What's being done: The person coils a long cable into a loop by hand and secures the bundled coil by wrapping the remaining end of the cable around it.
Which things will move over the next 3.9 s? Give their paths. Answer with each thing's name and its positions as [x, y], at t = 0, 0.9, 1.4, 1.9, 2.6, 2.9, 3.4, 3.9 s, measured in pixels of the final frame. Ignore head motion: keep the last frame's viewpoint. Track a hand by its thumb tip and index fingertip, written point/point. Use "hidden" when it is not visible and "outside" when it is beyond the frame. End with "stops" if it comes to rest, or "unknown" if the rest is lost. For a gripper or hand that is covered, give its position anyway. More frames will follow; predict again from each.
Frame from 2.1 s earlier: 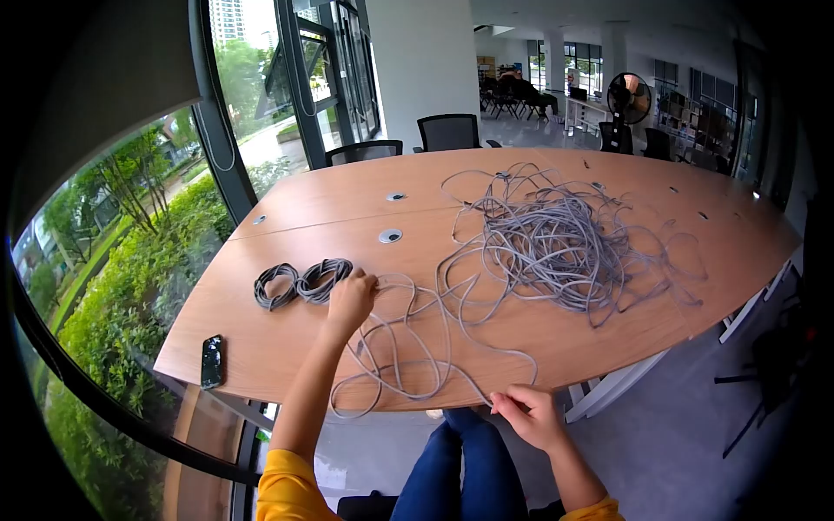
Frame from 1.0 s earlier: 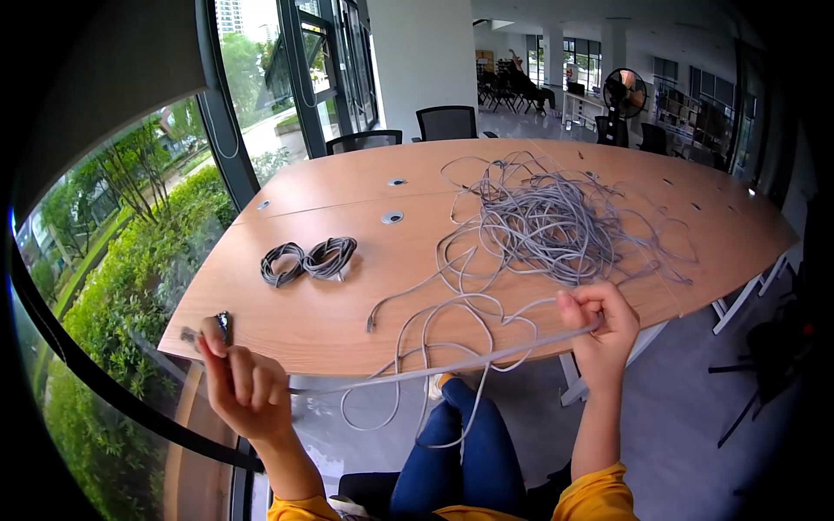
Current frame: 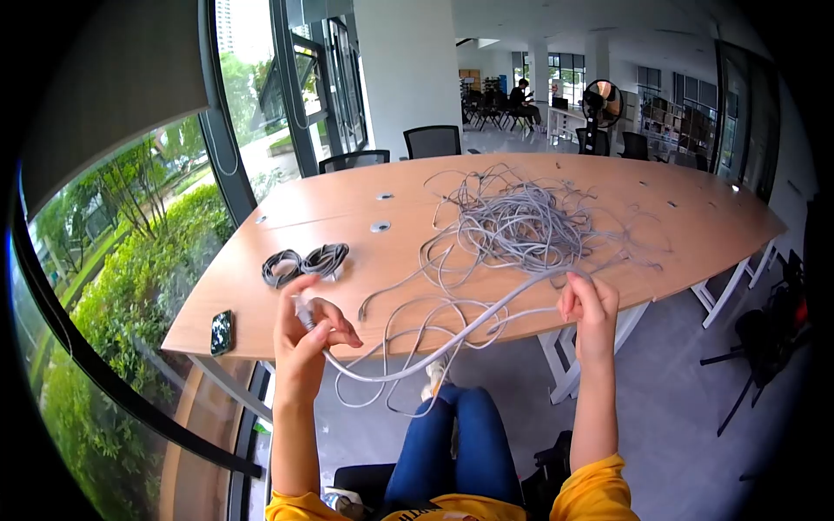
long gray cable: [430, 349] [459, 262] [543, 390] [576, 487] [487, 487] [484, 487] [464, 492] [472, 501]
left hand: [323, 328]/[329, 295] [398, 310]/[429, 328] [433, 459]/[473, 441] [514, 518]/[531, 502] outside/[373, 487] outside/[367, 460] [418, 475]/[451, 462] [465, 492]/[468, 484]
right hand: [573, 276]/[571, 308] [510, 255]/[508, 261] [597, 399]/[592, 364] [636, 466]/[634, 455] [541, 446]/[521, 434] [538, 463]/[537, 441] [495, 508]/[496, 495] [515, 504]/[538, 492]

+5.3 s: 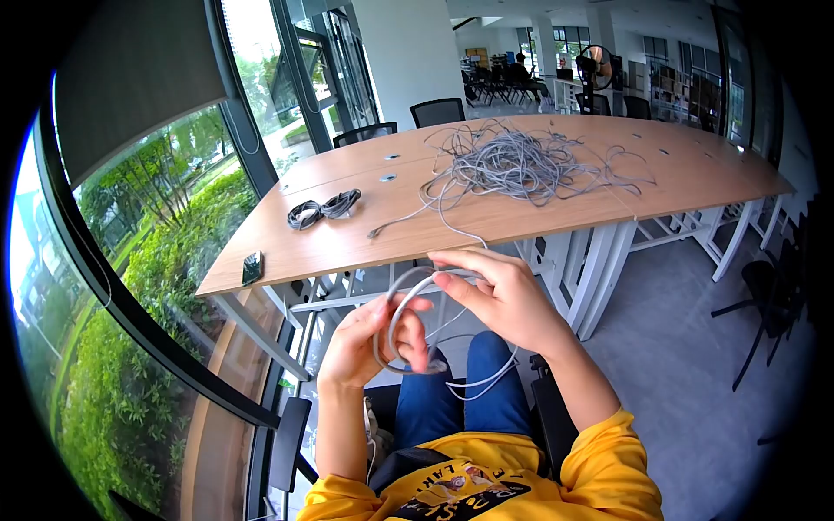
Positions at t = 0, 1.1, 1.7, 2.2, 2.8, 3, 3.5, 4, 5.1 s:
long gray cable: [424, 319] [420, 303] [402, 290] [431, 287] [438, 282] [425, 288] [411, 292] [425, 298] [431, 291]
left hand: [376, 302]/[425, 304] [334, 304]/[386, 305] [295, 292]/[325, 264] [379, 258]/[407, 275] [386, 257]/[397, 294] [336, 241]/[350, 274] [344, 230]/[378, 231] [423, 257]/[438, 280] [385, 266]/[404, 299]
right hand: [444, 279]/[442, 264] [482, 260]/[486, 252] [499, 257]/[494, 247] [476, 264]/[478, 238] [481, 222]/[477, 234] [456, 259]/[456, 268] [444, 308]/[452, 304] [433, 330]/[440, 322] [462, 270]/[471, 260]

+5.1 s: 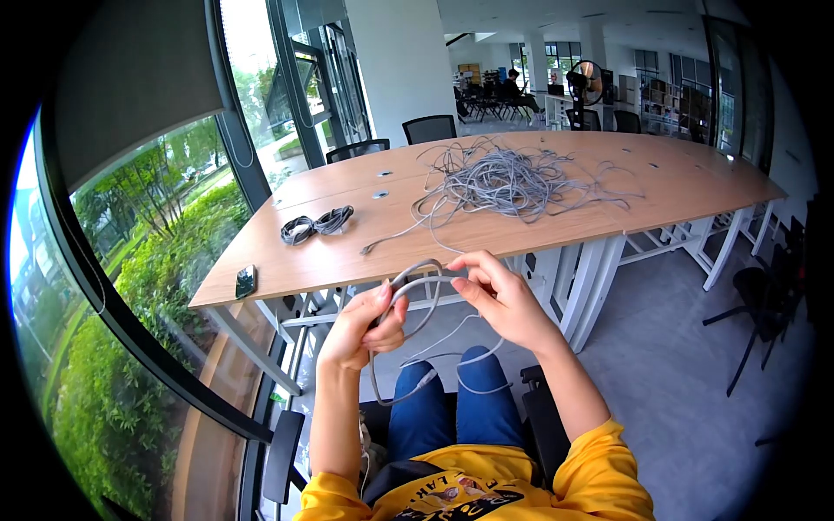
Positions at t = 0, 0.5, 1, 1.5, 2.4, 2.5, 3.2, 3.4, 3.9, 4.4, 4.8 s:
long gray cable: [424, 306] [429, 321] [438, 315] [431, 308] [428, 316] [428, 318] [434, 324] [429, 324] [422, 320] [421, 320] [377, 291]
left hand: [379, 282]/[398, 314] [397, 297]/[411, 333] [412, 284]/[428, 284] [378, 266]/[398, 275] [391, 285]/[419, 304] [383, 283]/[412, 304] [384, 283]/[418, 303] [375, 287]/[417, 298] [357, 289]/[403, 275] [360, 292]/[405, 257] [297, 286]/[325, 239]
right hand: [454, 286]/[463, 276] [446, 285]/[448, 263] [464, 265]/[459, 267] [457, 274]/[441, 271] [461, 270]/[458, 261] [455, 268]/[451, 258] [462, 261]/[441, 266] [459, 269]/[441, 261] [456, 265]/[432, 274] [445, 274]/[440, 290] [446, 304]/[433, 305]

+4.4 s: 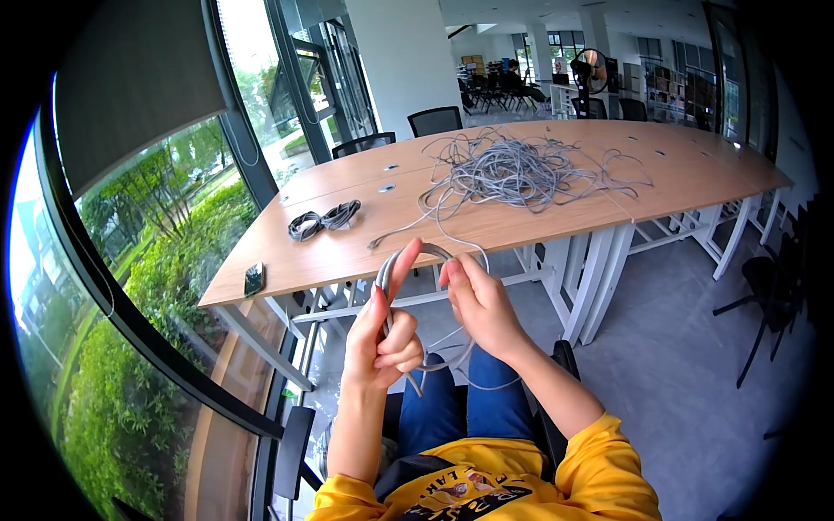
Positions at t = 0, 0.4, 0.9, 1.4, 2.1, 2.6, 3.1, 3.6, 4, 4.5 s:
long gray cable: [427, 313] [383, 285] [363, 280] [371, 281] [396, 294] [419, 315] [426, 318] [431, 324] [441, 329] [440, 326]
left hand: [364, 286]/[409, 249] [301, 282]/[328, 234] [321, 279]/[357, 273] [403, 271]/[421, 294] [416, 281]/[423, 316] [376, 292]/[372, 330] [382, 281]/[394, 309] [387, 283]/[412, 308] [401, 290]/[416, 322] [390, 286]/[421, 319]
right hand: [451, 266]/[446, 282] [453, 296]/[440, 297] [456, 316]/[445, 297] [439, 328]/[435, 321] [437, 311]/[444, 306] [418, 301]/[425, 250] [427, 275]/[425, 262] [438, 284]/[418, 260] [444, 288]/[419, 266] [447, 274]/[441, 300]

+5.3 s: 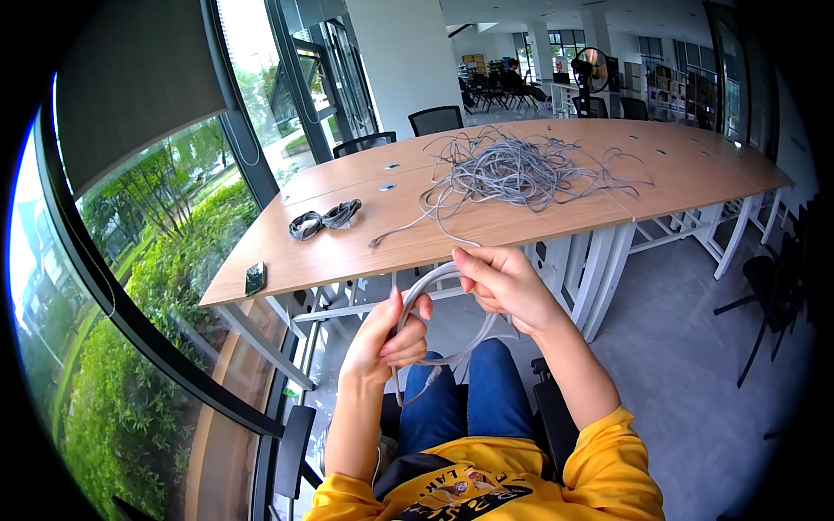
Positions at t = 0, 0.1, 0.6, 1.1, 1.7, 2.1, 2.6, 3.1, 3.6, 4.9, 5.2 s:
long gray cable: [440, 319] [444, 318] [435, 320] [394, 301] [359, 283] [358, 281] [368, 275] [338, 279] [407, 304] [420, 320] [421, 320]
left hand: [392, 290]/[422, 316] [397, 297]/[425, 318] [380, 292]/[423, 310] [321, 286]/[362, 268] [282, 286]/[309, 309] [298, 287]/[331, 310] [407, 282]/[422, 309] [374, 268]/[380, 287] [366, 284]/[386, 319] [352, 283]/[388, 309] [358, 287]/[387, 307]
right hand: [461, 248]/[470, 289] [460, 249]/[467, 287] [450, 261]/[453, 290] [444, 279]/[438, 290] [446, 302]/[447, 287] [457, 315]/[433, 275] [434, 335]/[435, 329] [435, 338]/[455, 323] [413, 286]/[430, 273] [432, 273]/[415, 302] [434, 260]/[420, 295]

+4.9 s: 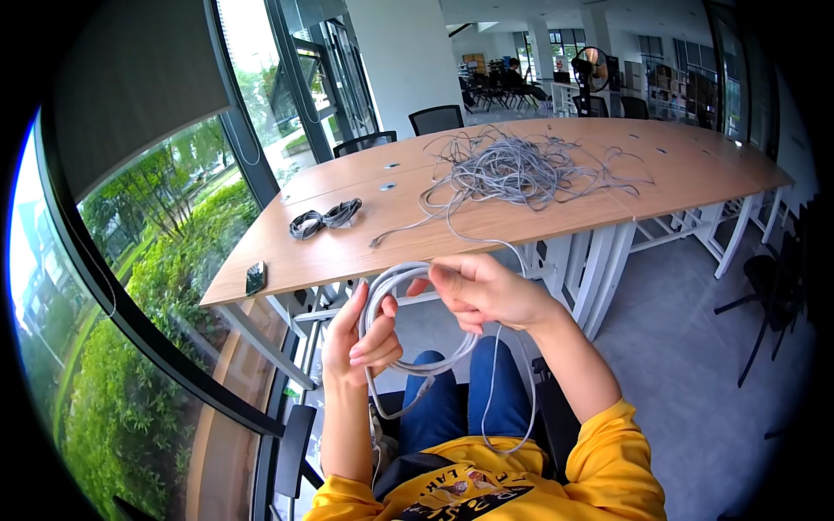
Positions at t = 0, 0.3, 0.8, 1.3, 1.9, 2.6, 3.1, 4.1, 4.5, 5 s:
long gray cable: [420, 319] [421, 319] [428, 320] [411, 293] [416, 297] [422, 300] [414, 312] [324, 282] [367, 289] [411, 311]
left hand: [352, 282]/[388, 308] [358, 286]/[387, 306] [364, 284]/[393, 325] [329, 281]/[354, 302] [331, 284]/[361, 334] [342, 284]/[377, 322] [331, 304]/[414, 267] [310, 274]/[349, 293] [400, 277]/[404, 308] [369, 290]/[389, 332]
right hand: [431, 272]/[415, 301] [434, 259]/[420, 294] [429, 285]/[428, 303] [477, 250]/[449, 239] [469, 250]/[455, 265] [453, 247]/[457, 279] [443, 258]/[436, 288] [449, 329]/[439, 319] [425, 343]/[428, 330] [451, 291]/[463, 297]

